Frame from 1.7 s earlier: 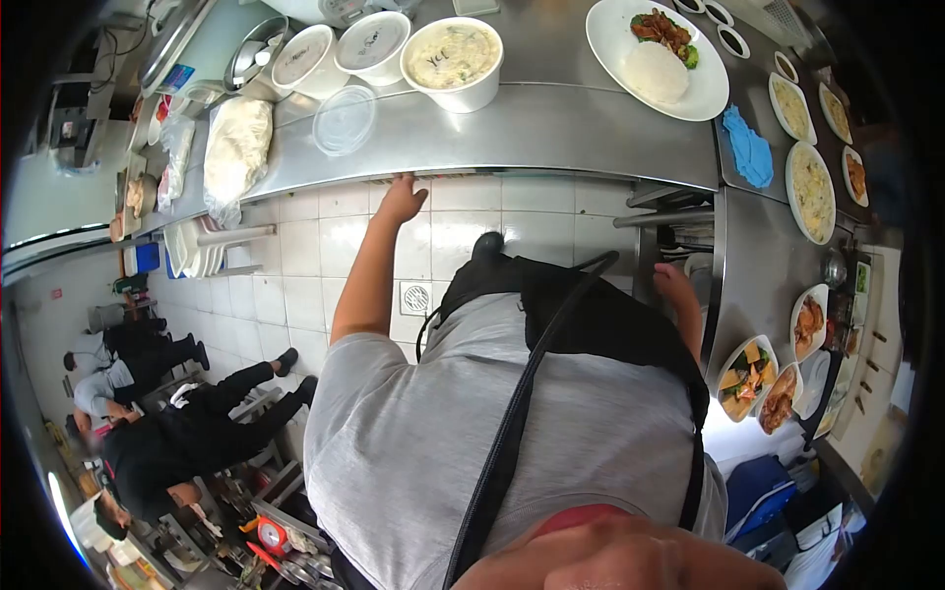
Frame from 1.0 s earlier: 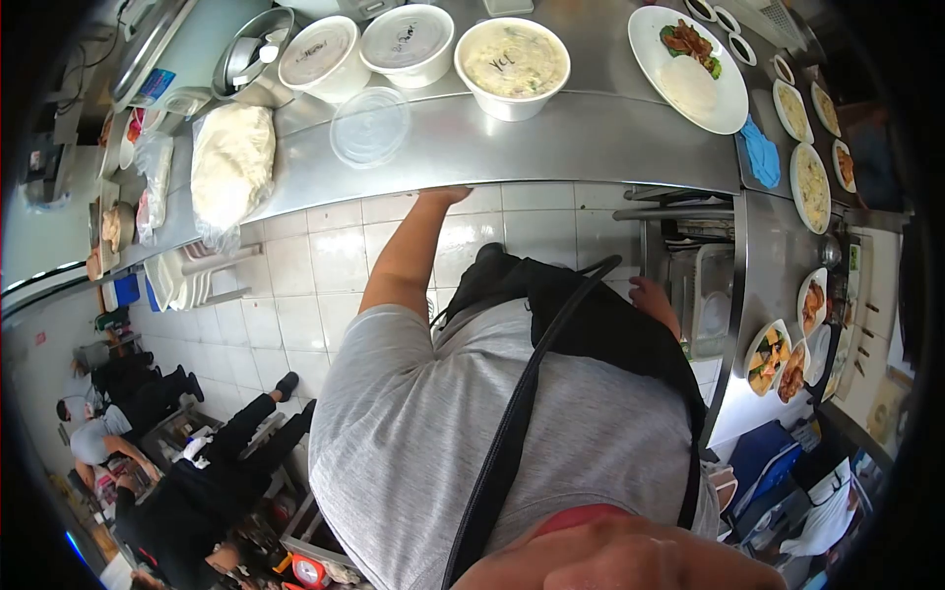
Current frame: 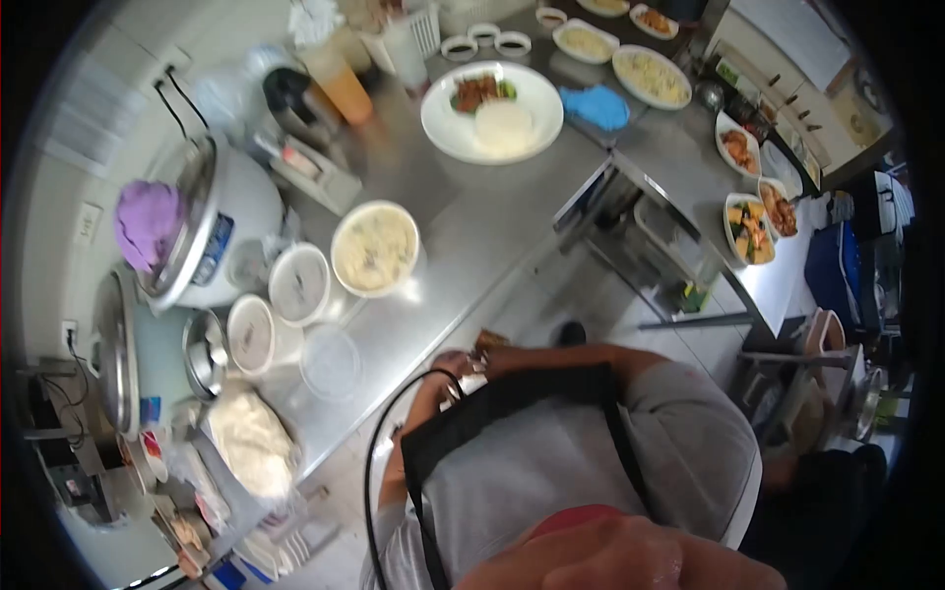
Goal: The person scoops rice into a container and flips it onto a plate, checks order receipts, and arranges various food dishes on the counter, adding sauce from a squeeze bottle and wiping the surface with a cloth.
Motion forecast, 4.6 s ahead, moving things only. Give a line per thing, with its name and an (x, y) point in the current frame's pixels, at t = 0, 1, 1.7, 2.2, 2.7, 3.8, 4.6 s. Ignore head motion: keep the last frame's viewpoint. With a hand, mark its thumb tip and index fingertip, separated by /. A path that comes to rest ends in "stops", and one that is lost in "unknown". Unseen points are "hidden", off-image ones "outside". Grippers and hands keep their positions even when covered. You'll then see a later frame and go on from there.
blue cleaning cloth: (595, 106) (595, 106) (595, 106) (595, 106) (595, 106) (593, 144) (697, 103)
white plate of rice, beef and broccoli: (492, 112) (492, 112) (492, 112) (492, 112) (497, 111) (441, 121) (441, 121)
wooden clothespin: (478, 358) (621, 24) (617, 31) stops
left hand: (465, 354)/(469, 360) (531, 232)/(533, 243) (539, 225)/(541, 238) (539, 229)/(540, 242) (540, 106)/(537, 111) (516, 102)/(508, 90) (519, 105)/(512, 92)
right hand: (478, 374)/(489, 374) (634, 23)/(633, 26) (620, 22)/(619, 22) (622, 27)/(620, 27) (702, 22)/(703, 22) (618, 134)/(607, 125) (703, 110)/(705, 101)

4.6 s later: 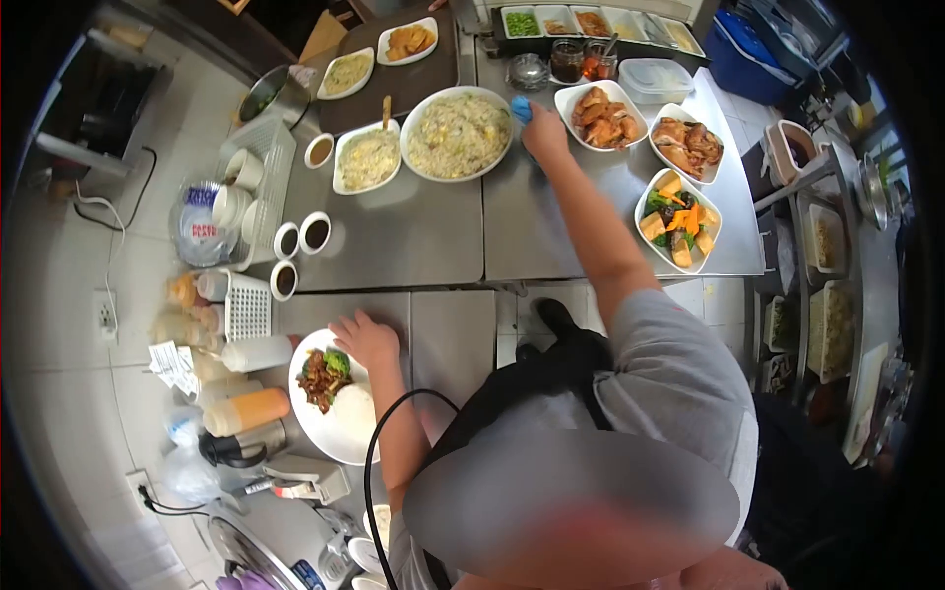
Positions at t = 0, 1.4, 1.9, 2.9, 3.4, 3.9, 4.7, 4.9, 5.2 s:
blue cleaning cloth: (521, 109) (732, 252) (542, 190) (457, 206) (557, 217) (674, 226) (551, 274) (496, 205) (451, 194)
bowl of tofu and vegetables: (678, 220) (678, 221) (618, 209) (359, 245) (357, 233) stops
white bowl of golden chicken: (601, 117) (601, 117) (601, 117) (601, 117) (601, 117) (600, 124) (485, 240) (461, 260) (438, 255)
left hand: (374, 328)/(357, 313) (639, 211)/(631, 208) (566, 222)/(571, 217) (374, 274)/(377, 274) (484, 200)/(485, 202) (592, 154)/(581, 142) (465, 293)/(431, 266) (441, 311)/(412, 280) (424, 302)/(402, 281)
right hand: (535, 122)/(529, 106) (743, 241)/(743, 226) (600, 178)/(578, 185) (463, 221)/(447, 209) (560, 242)/(550, 232) (687, 198)/(675, 193) (511, 218)/(494, 232) (467, 196)/(456, 196) (441, 188)/(436, 181)

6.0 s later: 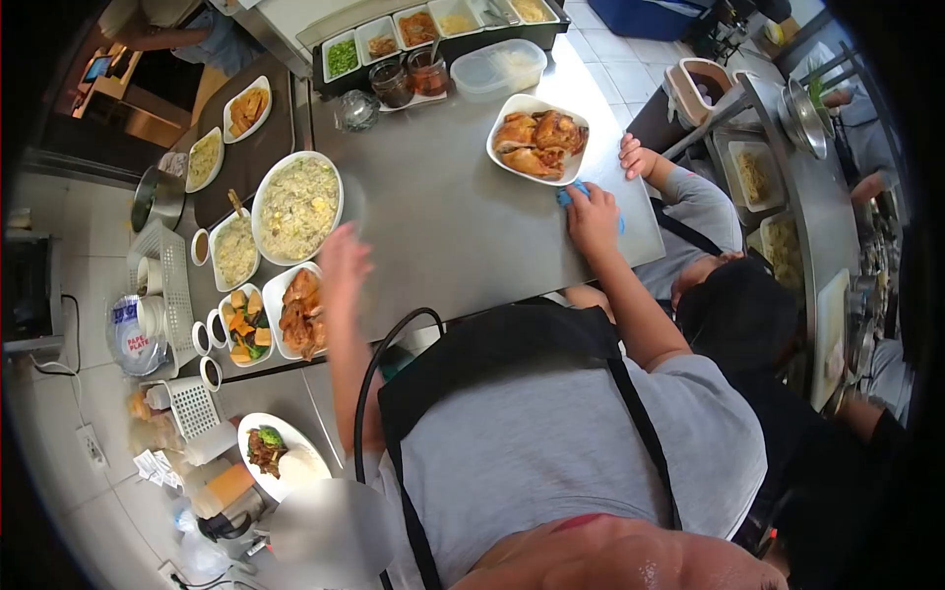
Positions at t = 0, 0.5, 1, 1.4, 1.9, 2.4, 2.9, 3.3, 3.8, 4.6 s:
blue cleaning cloth: (576, 198) (558, 248) (491, 281) (436, 308) (434, 307) (432, 306) (442, 268) (454, 218) (383, 329) (383, 329)
white bowl of darker roast chicken: (537, 140) (523, 150) (397, 278) (341, 294) (355, 297) (357, 287) (355, 294) stops
squeeze bottle of dark sauce: (198, 481) (198, 481) (198, 481) (198, 481) (198, 481) (195, 468) (193, 456) (161, 490) (188, 407) (293, 275)
left hand: (349, 236)/(348, 225) (483, 170)/(485, 156) (361, 307)/(363, 278) (331, 340)/(323, 317) (345, 331)/(350, 327) (181, 485)/(181, 492) (177, 458)/(175, 467) (146, 491)/(140, 500) (178, 423)/(160, 412) (288, 372)/(279, 368)
right hand: (573, 207)/(571, 188) (561, 265)/(550, 252) (414, 213)/(387, 220) (406, 265)/(407, 257) (421, 262)/(422, 249) (405, 269)/(412, 249) (418, 235)/(425, 218) (459, 187)/(454, 170) (222, 414)/(174, 396) (293, 301)/(273, 304)

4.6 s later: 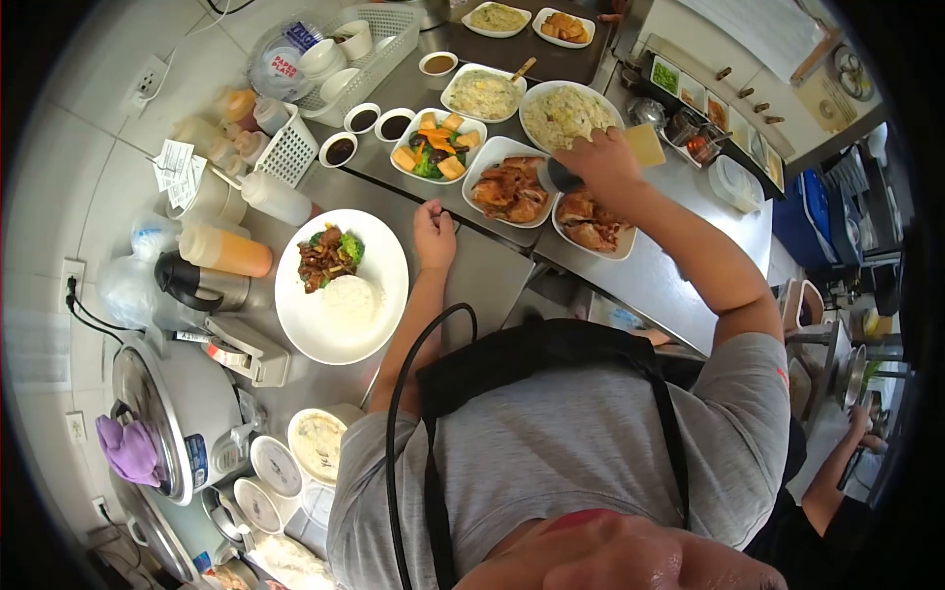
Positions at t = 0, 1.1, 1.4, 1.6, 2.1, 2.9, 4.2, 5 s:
squeeze bottle of dark sauce: (602, 158) (706, 203) (703, 208) (679, 210) (529, 128) (198, 187) (227, 206) (227, 206)
small plate of fried tofu: hidden hidden hidden hidden hidden (321, 566) (321, 566) (328, 523)
left hand: (445, 215)/(439, 204) (447, 216)/(443, 206) (446, 217)/(442, 208) (447, 217)/(443, 208) (510, 166)/(467, 120) (188, 163)/(165, 180) (226, 269)/(201, 276) (356, 539)/(353, 540)
right hand: (587, 171)/(566, 155) (688, 207)/(673, 190) (685, 213)/(667, 191) (689, 229)/(682, 190) (530, 166)/(531, 96) (533, 152)/(520, 115) (545, 180)/(526, 157) (498, 229)/(474, 204)

